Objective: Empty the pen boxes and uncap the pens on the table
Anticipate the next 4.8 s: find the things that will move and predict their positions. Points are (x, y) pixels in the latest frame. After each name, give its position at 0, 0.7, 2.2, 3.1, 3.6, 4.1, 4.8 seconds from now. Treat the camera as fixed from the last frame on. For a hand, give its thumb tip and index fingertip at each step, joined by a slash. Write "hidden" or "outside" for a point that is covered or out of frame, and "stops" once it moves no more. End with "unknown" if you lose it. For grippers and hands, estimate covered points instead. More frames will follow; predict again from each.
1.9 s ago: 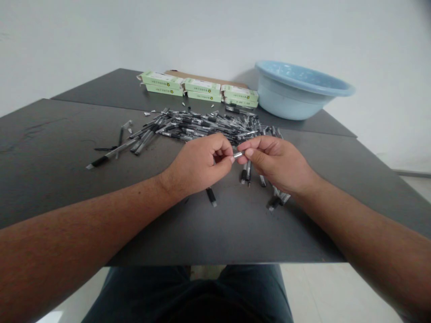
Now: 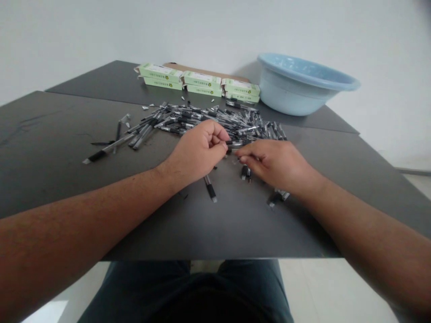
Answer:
clear pen cap with black clip: (236, 160) (236, 158) (244, 124) (240, 134) (238, 147) (236, 149) (235, 141)
left hand: (224, 147)/(225, 143) (224, 143)/(224, 141) (214, 108)/(241, 120) (226, 99)/(236, 111) (237, 153)/(236, 145) (229, 153)/(234, 145) (230, 149)/(240, 138)
right hand: (243, 157)/(234, 157) (241, 158)/(231, 158) (247, 127)/(232, 124) (247, 133)/(236, 130) (244, 151)/(239, 145) (247, 155)/(243, 148) (259, 149)/(248, 136)

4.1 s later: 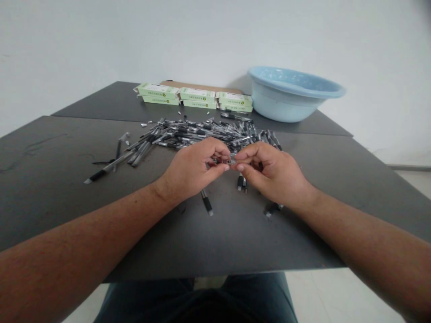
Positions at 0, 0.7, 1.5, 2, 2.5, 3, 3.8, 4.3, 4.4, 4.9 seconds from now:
clear pen cap with black clip: (230, 161) (229, 154) (216, 146) (225, 151) (233, 165) (233, 166) (233, 159) stops
left hand: (224, 166)/(228, 158) (224, 162)/(234, 151) (221, 145)/(216, 144) (228, 149)/(221, 148) (236, 165)/(231, 162) (236, 168)/(232, 163) (232, 164)/(227, 157) stops
right hand: (241, 167)/(236, 161) (253, 160)/(241, 149) (245, 154)/(240, 146) (240, 151)/(240, 144) (235, 161)/(233, 146) (239, 163)/(239, 169) (243, 163)/(241, 166) stops

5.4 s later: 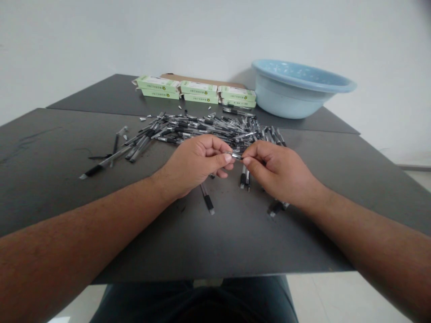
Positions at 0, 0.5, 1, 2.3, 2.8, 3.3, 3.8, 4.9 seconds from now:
clear pen cap with black clip: (235, 156) (236, 156) (234, 156) (234, 156) (234, 156) (234, 156) (233, 158) (226, 176)
left hand: (236, 159)/(229, 154) (235, 159)/(230, 154) (236, 161)/(231, 157) (233, 160)/(228, 154) (233, 159)/(228, 154) (235, 159)/(228, 153) (233, 162)/(228, 155) (226, 175)/(228, 178)

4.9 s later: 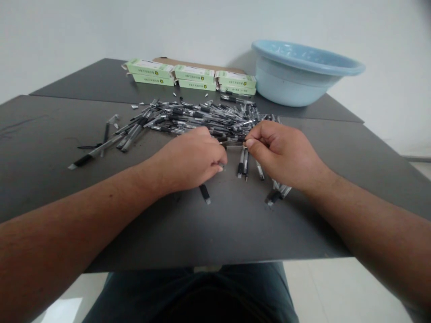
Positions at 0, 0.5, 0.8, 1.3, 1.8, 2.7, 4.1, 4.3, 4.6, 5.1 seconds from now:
clear pen cap with black clip: (223, 166) (230, 166) (229, 160) (205, 142) (112, 115) (165, 150) hidden (44, 124) (22, 121) outside
clear pen with black grip: (204, 192) (191, 193) (187, 209) (191, 204) (212, 155) (212, 158) (212, 159) (212, 158) (205, 162) (205, 162)
left hand: (223, 166)/(225, 168) (224, 167)/(223, 169) (225, 163)/(222, 164) (215, 142)/(213, 143) (160, 129)/(161, 131) (168, 154)/(164, 155) unknown
right hand: (250, 144)/(249, 150) (249, 144)/(249, 150) (250, 146)/(244, 147) (206, 206)/(212, 209) (223, 159)/(229, 159) (224, 160)/(229, 159) (226, 162)/(227, 158) (228, 161)/(227, 156) (224, 176)/(217, 124) (218, 212)/(204, 137)

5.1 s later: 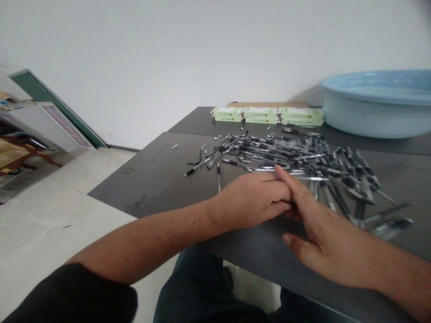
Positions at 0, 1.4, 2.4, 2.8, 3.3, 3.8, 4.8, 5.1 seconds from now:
clear pen with black grip: (219, 178) (219, 178) (219, 178) (219, 178) (219, 178) (219, 186) (223, 184) (289, 180)
left hand: (287, 205)/(284, 211) (174, 147)/(170, 150) (198, 127)/(199, 124) (229, 137)/(230, 137) (220, 155)/(219, 155) (222, 171)/(217, 173) (229, 169)/(229, 166) (283, 168)/(274, 163)
right hand: (285, 230)/(281, 167) (288, 210)/(289, 163) (299, 190)/(290, 181) (306, 187)/(297, 182) (311, 182)/(303, 177) (311, 183)/(303, 177) (305, 187)/(297, 184) (285, 200)/(281, 166)

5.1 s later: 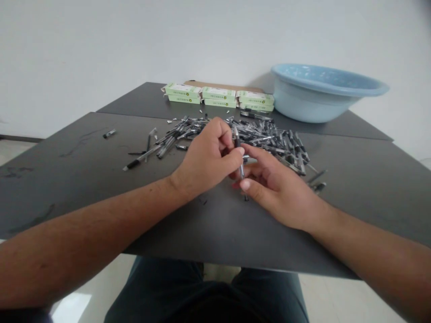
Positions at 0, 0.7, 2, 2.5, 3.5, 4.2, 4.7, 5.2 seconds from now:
clear pen with black grip: (240, 163) (246, 164) (252, 168) (251, 168) (250, 168) (250, 166) (249, 165) (252, 168)
left hand: (237, 151)/(228, 146) (235, 165)/(233, 164) (234, 167)/(226, 170) (234, 167)/(226, 172) (231, 167)/(228, 169) (229, 164)/(224, 167) (227, 164)/(224, 165) (229, 168)/(227, 169)
right hand: (239, 185)/(235, 150) (256, 167)/(252, 172) (257, 171)/(256, 170) (256, 171)/(251, 169) (258, 172)/(257, 170) (258, 172)/(257, 170) (259, 170)/(258, 169) (258, 172)/(255, 171)

